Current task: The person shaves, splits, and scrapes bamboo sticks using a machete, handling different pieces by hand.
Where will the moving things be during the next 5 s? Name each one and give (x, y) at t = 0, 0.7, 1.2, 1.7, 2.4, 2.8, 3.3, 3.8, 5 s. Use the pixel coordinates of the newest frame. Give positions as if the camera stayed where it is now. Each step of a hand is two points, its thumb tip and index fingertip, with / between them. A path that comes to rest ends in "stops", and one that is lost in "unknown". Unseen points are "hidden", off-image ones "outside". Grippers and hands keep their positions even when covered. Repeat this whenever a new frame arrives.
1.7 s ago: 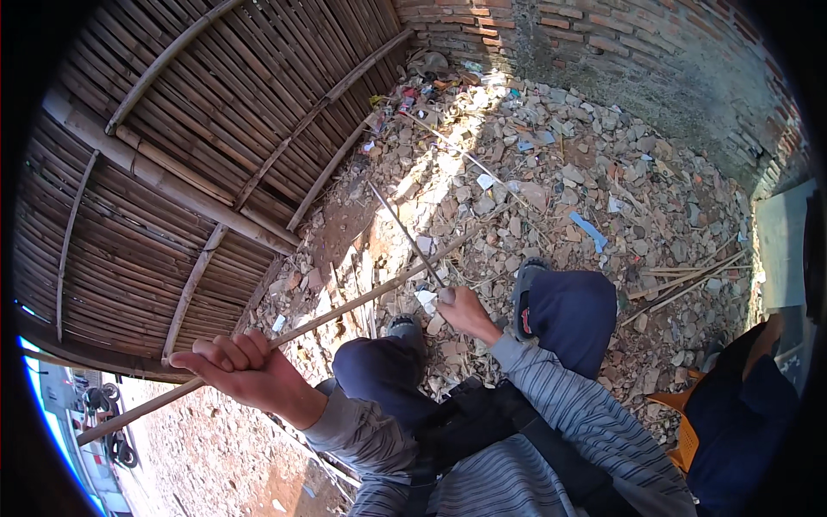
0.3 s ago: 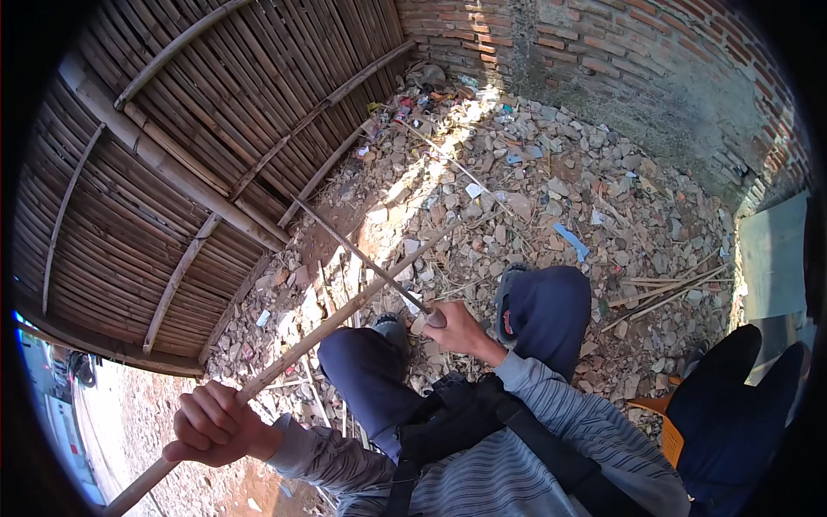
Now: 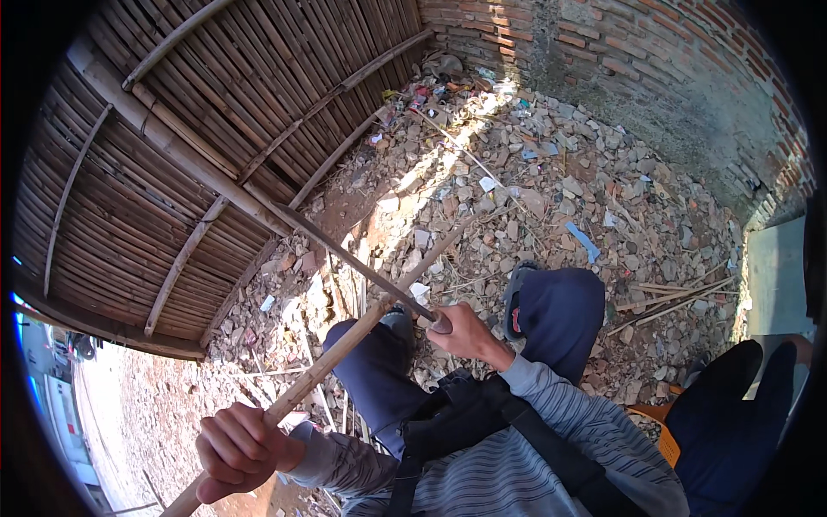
machete: (351, 261) (349, 281) (405, 263) (465, 224) (418, 129) (417, 113) (512, 118) (475, 120) (423, 160)
long split bamboo stick: (333, 355) (352, 350) (357, 341) (382, 349) (409, 216) (437, 194) (447, 235) (439, 217) (425, 256)
left hand: (194, 497)/(242, 482) (215, 510)/(255, 489) (175, 507)/(200, 500) outside (319, 341)/(294, 317) (427, 291)/(431, 301) (412, 359)/(417, 361) (463, 228)/(439, 220) (435, 244)/(437, 271)
right hand: (426, 334)/(434, 328) (429, 338)/(440, 334) (444, 321)/(458, 322) (448, 273)/(453, 277) (422, 209)/(432, 216) (452, 192)/(446, 190) (480, 164)/(470, 166) (457, 183)/(459, 191) (476, 192)/(486, 186)

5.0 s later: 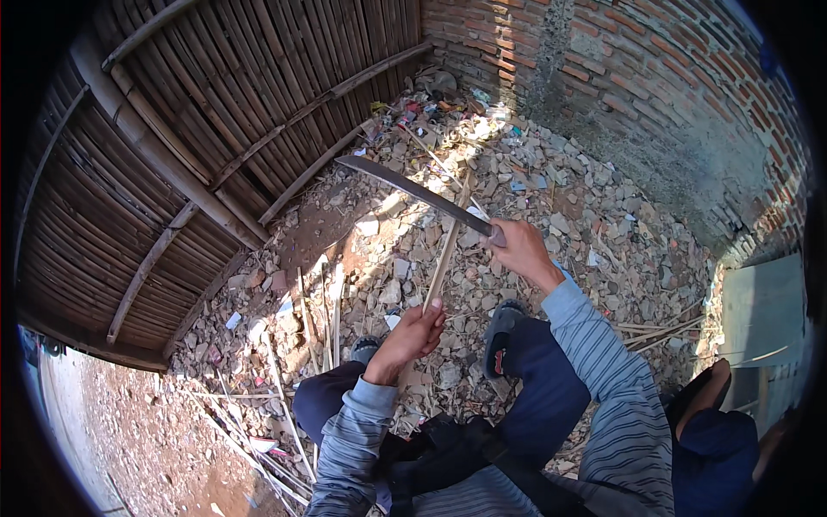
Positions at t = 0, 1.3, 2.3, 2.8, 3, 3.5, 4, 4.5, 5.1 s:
machete: (428, 196) (452, 258) (458, 282) (480, 300) (482, 299) (461, 323) (463, 323) (459, 327) (456, 336)
long split bamboo stick: (425, 310) (399, 328) (308, 381) (308, 359) (315, 360) (321, 383) (315, 375) (301, 382) (287, 387)
left hand: (438, 298)/(437, 327) (411, 318)/(411, 303) (401, 302)/(398, 304) (440, 316)/(437, 319) (454, 319)/(451, 320) (432, 320)/(429, 323) (437, 319)/(435, 323) (426, 324)/(423, 325) (416, 341)/(412, 343)
right hand: (484, 240)/(493, 233) (479, 281)/(494, 287) (459, 326)/(465, 331) (475, 339)/(478, 344) (480, 341)/(485, 349) (460, 354)/(465, 361) (466, 348)/(468, 358) (460, 352)/(463, 359) (451, 368)/(454, 374)

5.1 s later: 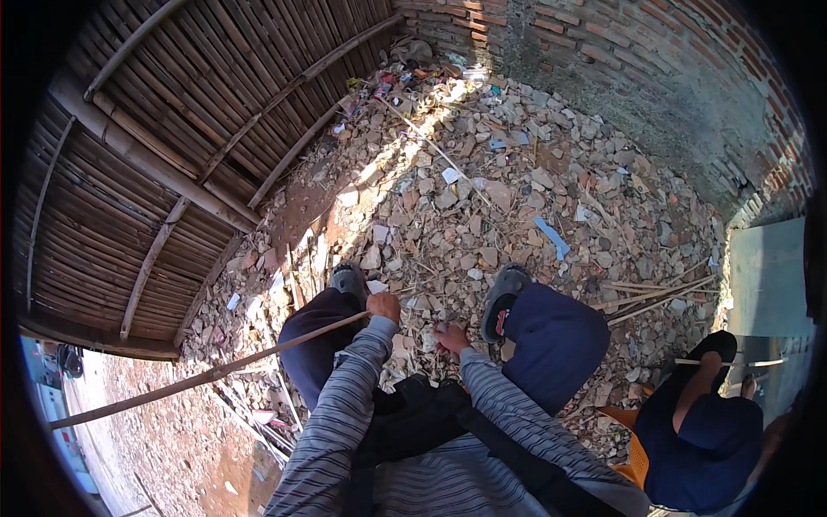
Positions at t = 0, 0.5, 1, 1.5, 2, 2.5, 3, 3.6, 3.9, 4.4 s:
machete: (437, 297) (439, 289) (449, 293) (445, 290) (446, 286) (446, 286) (453, 289) (449, 293) (449, 289) (445, 289)
long split bamboo stick: (271, 352) (299, 361) (300, 367) (296, 359) (294, 367) (316, 371) (298, 366) (301, 376) (303, 375) (310, 378)
left hand: (392, 302)/(390, 306) (403, 298)/(400, 301) (408, 299)/(406, 302) (405, 297)/(401, 297) (406, 300)/(402, 300) (405, 301)/(400, 300) (409, 308)/(403, 308) stops

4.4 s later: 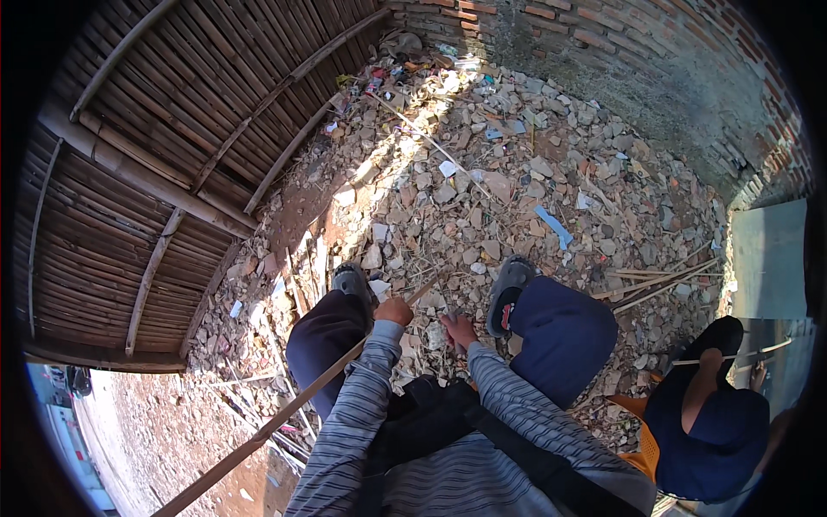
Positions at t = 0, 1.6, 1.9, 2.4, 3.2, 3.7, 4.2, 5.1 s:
machete: (446, 286) (434, 270) (438, 288) (436, 291) (423, 284) (442, 291) (444, 289) (433, 282)
long split bamboo stick: (317, 385) (338, 392) (340, 396) (342, 400) (343, 399) (346, 396) (347, 398) (352, 404)
left hand: (406, 308)/(400, 308) (409, 313)/(404, 314) (408, 317)/(404, 317) (409, 319)/(404, 319) (408, 319)/(402, 319) (410, 316)/(406, 317) (413, 317)/(409, 318) (414, 321)/(412, 325)
right hand: (440, 316)/(444, 327) (442, 309)/(453, 313) (443, 320)/(453, 323) (448, 327)/(456, 332) (443, 324)/(451, 323) (450, 327)/(457, 330) (452, 317)/(458, 322) (450, 326)/(456, 330)

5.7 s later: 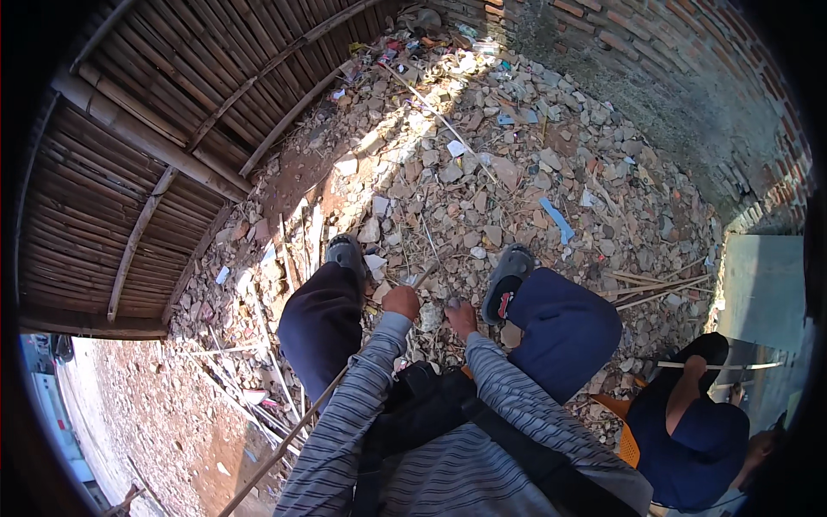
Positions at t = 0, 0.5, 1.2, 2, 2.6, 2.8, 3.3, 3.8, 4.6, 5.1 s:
machete: (437, 261) (433, 267) (419, 250) (427, 260) (427, 258) (438, 274) (437, 274) (441, 250) (436, 275) (420, 258)
long split bamboo stick: (339, 379) (339, 384) (338, 390) (336, 392) (334, 400) (339, 396) (336, 398) (338, 393) (338, 402) (333, 403)
left hand: (408, 297)/(405, 299) (399, 301)/(397, 303) (399, 304)/(396, 308) (401, 306)/(398, 310) (396, 306)/(394, 310) (400, 308)/(398, 311) (400, 312)/(398, 316) (401, 310)/(400, 314) (406, 312)/(403, 317) (393, 308)/(391, 313)
right hand: (445, 308)/(449, 315) (442, 309)/(450, 311) (434, 301)/(441, 301) (433, 304)/(438, 307) (431, 301)/(437, 306) (440, 315)/(445, 319) (440, 315)/(446, 321) (437, 298)/(442, 300) (448, 316)/(452, 320) (431, 303)/(437, 308)

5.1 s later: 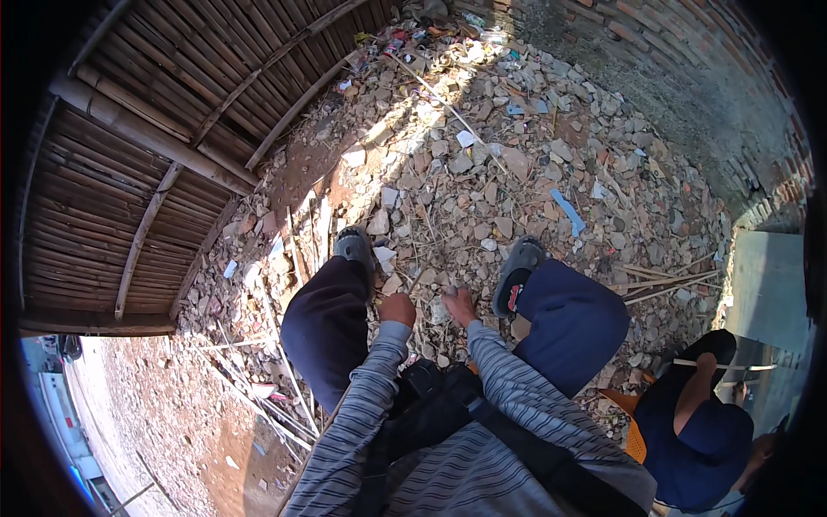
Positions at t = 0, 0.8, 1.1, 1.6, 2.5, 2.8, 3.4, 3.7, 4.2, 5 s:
machete: (435, 248) (444, 262) (414, 243) (414, 241) (438, 252) (458, 220) (480, 127) (553, 64) (540, 53) (365, 175)
long split bamboo stick: (344, 394) (348, 393) (345, 395) (344, 392) (338, 399) (380, 323) (388, 270) (392, 262) (415, 269) (419, 214)
left hand: (408, 299)/(405, 304) (409, 300)/(407, 305) (405, 300)/(403, 304) (408, 300)/(406, 304) (409, 299)/(405, 303) (418, 280)/(406, 291) (376, 297)/(376, 322) (369, 311)/(374, 339) (410, 280)/(412, 286) (433, 208)/(435, 227)
right hand: (446, 294)/(452, 300) (451, 309)/(460, 312) (435, 295)/(442, 293) (434, 294)/(443, 292) (453, 299)/(459, 297) (456, 275)/(461, 276) (462, 235)/(473, 253) (513, 179)/(495, 171) (500, 137)/(496, 136) (465, 200)/(465, 182)

